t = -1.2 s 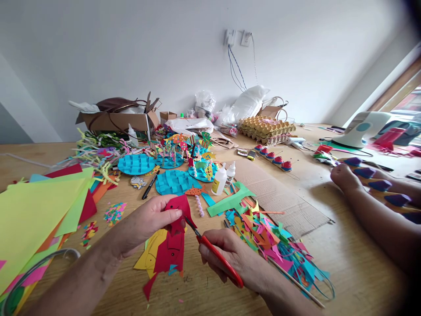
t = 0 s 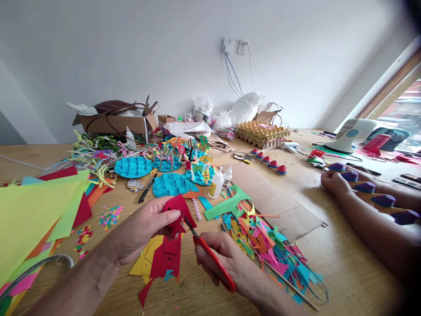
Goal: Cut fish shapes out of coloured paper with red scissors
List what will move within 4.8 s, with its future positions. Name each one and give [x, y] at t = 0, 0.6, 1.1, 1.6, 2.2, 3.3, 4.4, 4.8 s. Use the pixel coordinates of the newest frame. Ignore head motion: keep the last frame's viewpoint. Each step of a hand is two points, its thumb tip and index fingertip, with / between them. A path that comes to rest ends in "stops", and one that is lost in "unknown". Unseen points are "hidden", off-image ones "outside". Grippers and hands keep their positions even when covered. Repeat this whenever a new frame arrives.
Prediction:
red-handled scissors: [208, 253] [210, 251] [211, 252] [211, 253] [211, 255] [212, 254] [211, 251] [217, 252]
red paper fish cutout: [176, 215] [180, 212] [183, 213] [187, 215] [188, 216] [189, 215] [180, 211] [174, 211]
left hand: [185, 212]/[186, 217] [188, 211]/[187, 215] [192, 210]/[192, 210] [196, 213]/[198, 211] [197, 216]/[198, 216] [195, 214]/[195, 216] [188, 209]/[188, 211] [186, 209]/[185, 212]
right hand: [191, 250]/[208, 267] [195, 244]/[202, 264] [196, 241]/[200, 261] [197, 240]/[197, 261] [198, 240]/[197, 265] [200, 239]/[198, 263] [194, 240]/[201, 261] [200, 247]/[208, 268]

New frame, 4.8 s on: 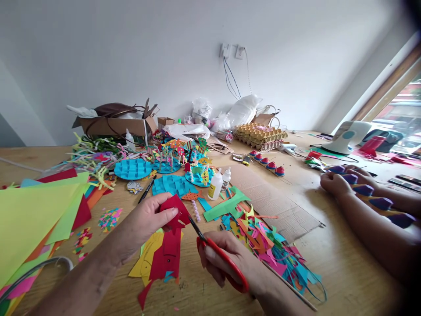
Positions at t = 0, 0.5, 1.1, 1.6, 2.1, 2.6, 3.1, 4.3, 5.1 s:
red paper fish cutout: [174, 212] [177, 217] [177, 220] [176, 221] [176, 222] [181, 213] [181, 213] [180, 216] [183, 218]
left hand: [186, 210]/[184, 213] [186, 217]/[191, 219] [187, 221]/[191, 220] [187, 223]/[191, 223] [185, 225]/[189, 225] [191, 215]/[192, 212] [192, 213]/[195, 211] stops
right hand: [199, 247]/[207, 269] [195, 247]/[204, 268] [195, 249]/[206, 271] [194, 250]/[206, 272] [193, 252]/[206, 272] [199, 239]/[207, 262] [192, 244]/[207, 265] [190, 251]/[209, 265] [189, 243]/[201, 264]

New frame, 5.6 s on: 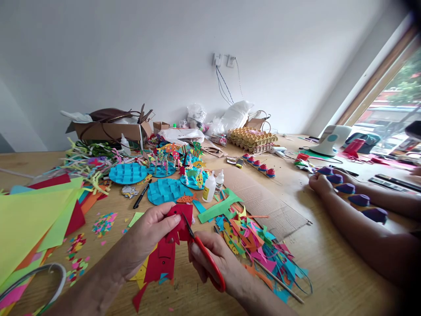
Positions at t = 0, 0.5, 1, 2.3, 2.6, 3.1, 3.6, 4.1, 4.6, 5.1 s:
red-handled scissors: [204, 250] [204, 250] [203, 252] [201, 254] [201, 254] [199, 256] [199, 258] [199, 259] [198, 264] [198, 272]
red paper fish cutout: [179, 221] [179, 221] [178, 224] [178, 229] [178, 232] [175, 237] [173, 240] [171, 243] [160, 252] [153, 260]
left hand: [188, 216]/[191, 216] [187, 217]/[190, 216] [188, 220]/[190, 220] [188, 219]/[191, 228] [189, 224]/[192, 232] [186, 228]/[189, 238] [186, 229]/[186, 239] [184, 233]/[178, 247] [174, 243]/[170, 257] [170, 250]/[163, 268]
right hand: [185, 244]/[197, 264] [185, 242]/[196, 264] [183, 246]/[198, 264] [184, 250]/[197, 264] [185, 251]/[196, 265] [185, 254]/[196, 268] [183, 254]/[197, 269] [184, 256]/[196, 271] [181, 265]/[201, 278] [177, 283]/[197, 286]

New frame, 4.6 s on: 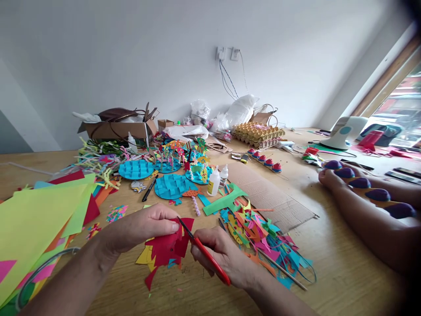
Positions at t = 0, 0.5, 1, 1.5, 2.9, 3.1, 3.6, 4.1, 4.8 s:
red-handled scissors: [203, 249] [203, 256] [202, 251] [202, 250] [212, 249] [210, 252] [205, 261] [210, 238] [193, 275]
red paper fish cutout: [168, 237] [163, 244] [165, 242] [166, 242] [163, 237] [149, 233] [62, 268] [58, 286] [53, 312]
jagged red paper offcut: hidden hidden hidden hidden [184, 255] [189, 311] [189, 311] [189, 311] [189, 302]
left hand: [181, 229]/[177, 242] [178, 235]/[171, 251] [180, 232]/[171, 244] [182, 232]/[173, 244] [178, 227]/[166, 240] [169, 221]/[161, 226] [87, 248]/[83, 253] [100, 295]/[113, 295] [120, 257]/[119, 266]
right hand: [188, 249]/[207, 261] [185, 263]/[203, 268] [187, 252]/[203, 264] [187, 255]/[205, 262] [200, 243]/[207, 262] [197, 247]/[206, 267] [189, 263]/[205, 273] [193, 237]/[203, 247] [205, 273]/[197, 274]

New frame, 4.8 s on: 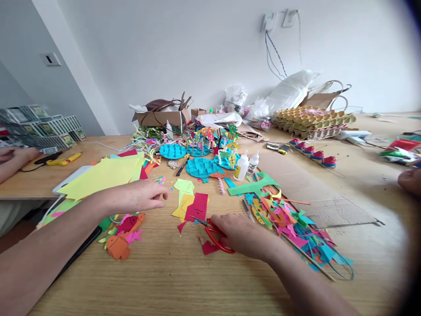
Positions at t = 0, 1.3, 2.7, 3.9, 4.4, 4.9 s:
red-handled scissors: [214, 233] [276, 196] [238, 224] [243, 243] [236, 259] [233, 263]
red paper piece with a drawn fish: [197, 207] [196, 209] [195, 215] hidden [157, 253] [157, 253]
jagged red paper offcut: [210, 248] [263, 220] hidden hidden hidden hidden
small triangular red paper scrap: [182, 226] [182, 226] hidden hidden [200, 227] [200, 225]
left hand: [164, 202]/[163, 208] [205, 199]/[208, 193] [195, 200]/[196, 201] [195, 234]/[210, 240] [190, 223]/[195, 231] [193, 223]/[199, 227]
right hand: [225, 235]/[218, 234] [280, 200]/[277, 198] [241, 226]/[243, 230] [250, 239]/[251, 244] [245, 253]/[246, 260] [241, 257]/[244, 265]

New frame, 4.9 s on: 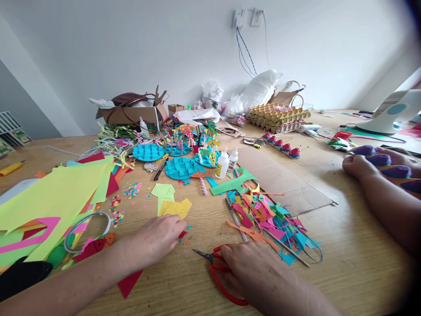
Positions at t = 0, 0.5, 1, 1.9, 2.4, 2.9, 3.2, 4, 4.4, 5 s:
red-handled scissors: [219, 270] [208, 274] [218, 262] [217, 226] [230, 185] [223, 175] [225, 175] [225, 181] [224, 181] [220, 184]
red paper piece with a drawn fish: [130, 281] [130, 281] [130, 281] [153, 250] [197, 183] [190, 190] [193, 189] [194, 194] stops
small triangular red paper scrap: [182, 234] [195, 217] hidden hidden hidden hidden hidden hidden hidden hidden
left hand: [174, 235]/[182, 236] [197, 209]/[199, 216] [224, 198]/[231, 194] [150, 224]/[149, 230] [183, 178]/[177, 182] [201, 183]/[202, 184] [201, 184]/[203, 184] [204, 189]/[203, 189] [200, 183]/[204, 185] [193, 176]/[194, 178]
right hand: [226, 263]/[230, 270] [220, 272]/[219, 275] [226, 258]/[229, 265] [212, 236]/[219, 232] [214, 194]/[223, 186] [205, 188]/[216, 178] [209, 182]/[218, 178] [208, 185]/[217, 182] [208, 184]/[217, 182] [205, 191]/[209, 180]

